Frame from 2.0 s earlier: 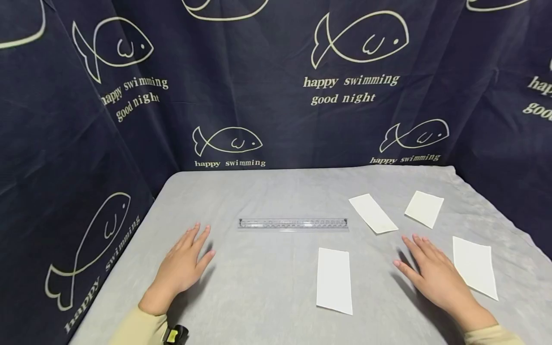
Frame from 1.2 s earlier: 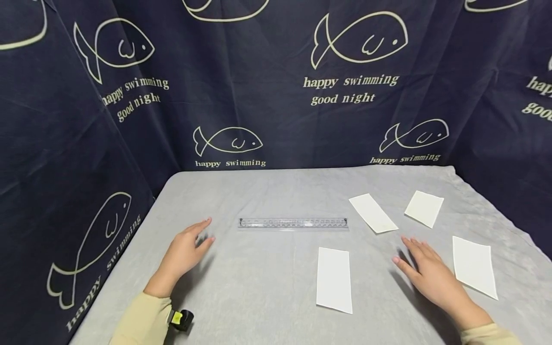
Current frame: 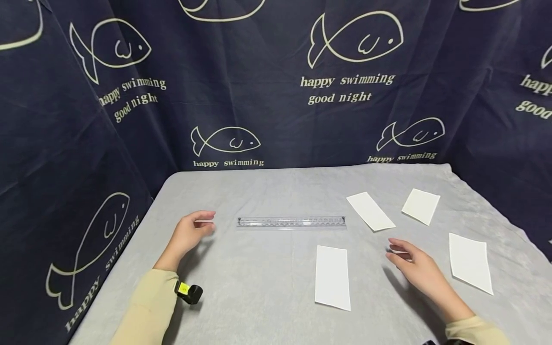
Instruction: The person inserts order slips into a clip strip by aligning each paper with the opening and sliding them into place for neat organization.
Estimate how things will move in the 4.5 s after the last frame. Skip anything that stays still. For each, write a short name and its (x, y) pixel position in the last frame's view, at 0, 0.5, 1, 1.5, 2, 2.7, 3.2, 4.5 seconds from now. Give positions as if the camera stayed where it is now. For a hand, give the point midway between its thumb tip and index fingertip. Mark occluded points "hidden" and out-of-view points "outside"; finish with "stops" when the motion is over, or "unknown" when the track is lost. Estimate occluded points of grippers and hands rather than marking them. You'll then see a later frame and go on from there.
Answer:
white rectangular paper slip: (332, 277) (332, 277) (332, 277) (332, 277) (332, 277) (325, 278) (327, 273) (314, 264)
left hand: (217, 220) (228, 219) (237, 219) (241, 219) stops
right hand: (394, 248) (391, 249) (379, 251) (361, 263) (344, 277) (339, 280) (343, 272) (329, 264)

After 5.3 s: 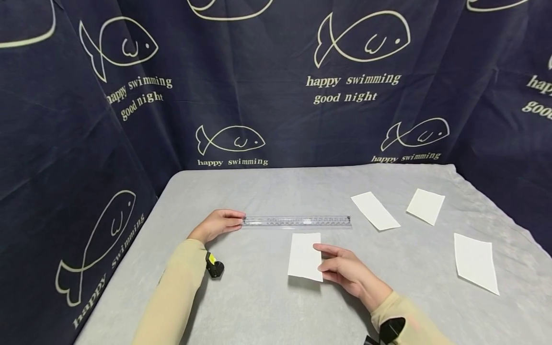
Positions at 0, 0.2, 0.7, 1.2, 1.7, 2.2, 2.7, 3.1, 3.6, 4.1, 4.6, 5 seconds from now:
white rectangular paper slip: (305, 257) (304, 255) (296, 252) (291, 253) (279, 250) (271, 250) (265, 248) (260, 247) (256, 246) (251, 245) (249, 242) (249, 239)
right hand: (322, 259) (319, 258) (312, 256) (306, 256) (294, 253) (286, 252) (281, 251) (275, 250) (271, 248) (266, 247) (264, 245) (263, 242)

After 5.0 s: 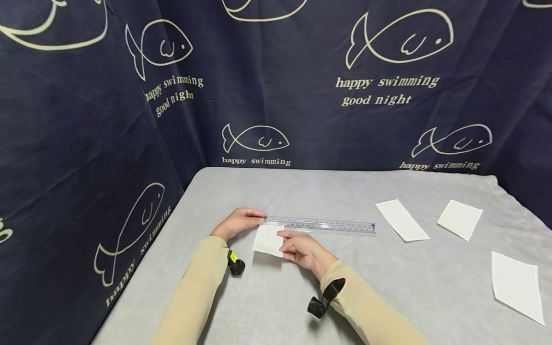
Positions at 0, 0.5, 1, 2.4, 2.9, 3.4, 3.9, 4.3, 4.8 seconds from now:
white rectangular paper slip: (269, 239) (270, 237) (273, 236) (281, 238) (284, 238) (286, 237) (284, 236) (286, 236) (291, 237)
right hand: (283, 243) (284, 241) (287, 241) (297, 242) (300, 242) (302, 242) (300, 242) (302, 241) (306, 242)

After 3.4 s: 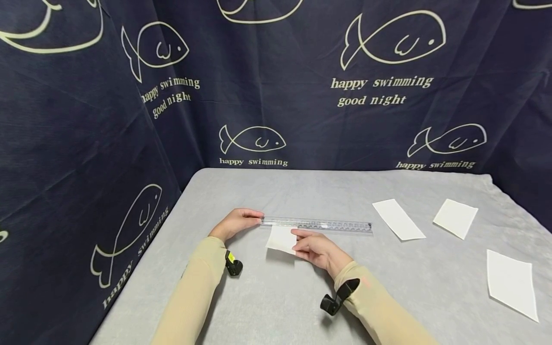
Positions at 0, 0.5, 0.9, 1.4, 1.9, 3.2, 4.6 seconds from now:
white rectangular paper slip: (283, 237) (281, 236) (283, 236) (287, 237) (291, 237) (297, 236) (299, 236)
right hand: (299, 242) (297, 241) (299, 241) (303, 242) (307, 242) (314, 243) (315, 242)

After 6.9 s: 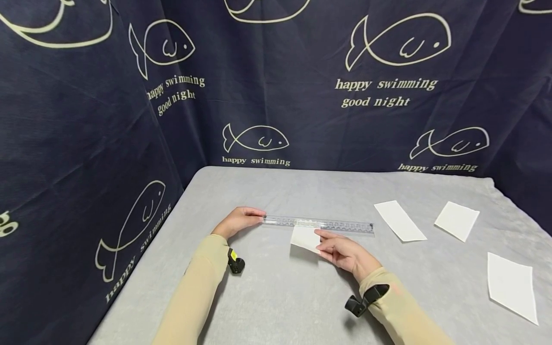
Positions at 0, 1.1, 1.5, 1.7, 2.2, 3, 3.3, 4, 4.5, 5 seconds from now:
white rectangular paper slip: (307, 236) (311, 236) (314, 237) (316, 238) (319, 238) (319, 237) (319, 237) (323, 238) stops
right hand: (322, 241) (326, 241) (329, 241) (330, 241) (333, 242) stops

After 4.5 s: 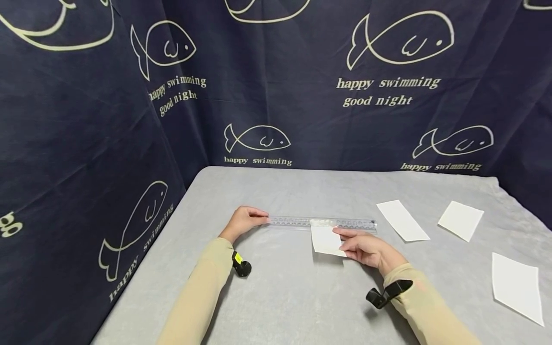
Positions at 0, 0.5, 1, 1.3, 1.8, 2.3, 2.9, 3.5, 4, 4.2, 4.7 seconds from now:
white rectangular paper slip: (327, 238) (326, 239) (332, 239) (335, 240) (338, 238) (333, 239) (338, 238) (347, 239) (353, 239) (356, 240) (361, 243)
right hand: (340, 241) (339, 241) (345, 241) (350, 242) (351, 242) (346, 241) (352, 241) (363, 242) (367, 242) (371, 243) (377, 245)

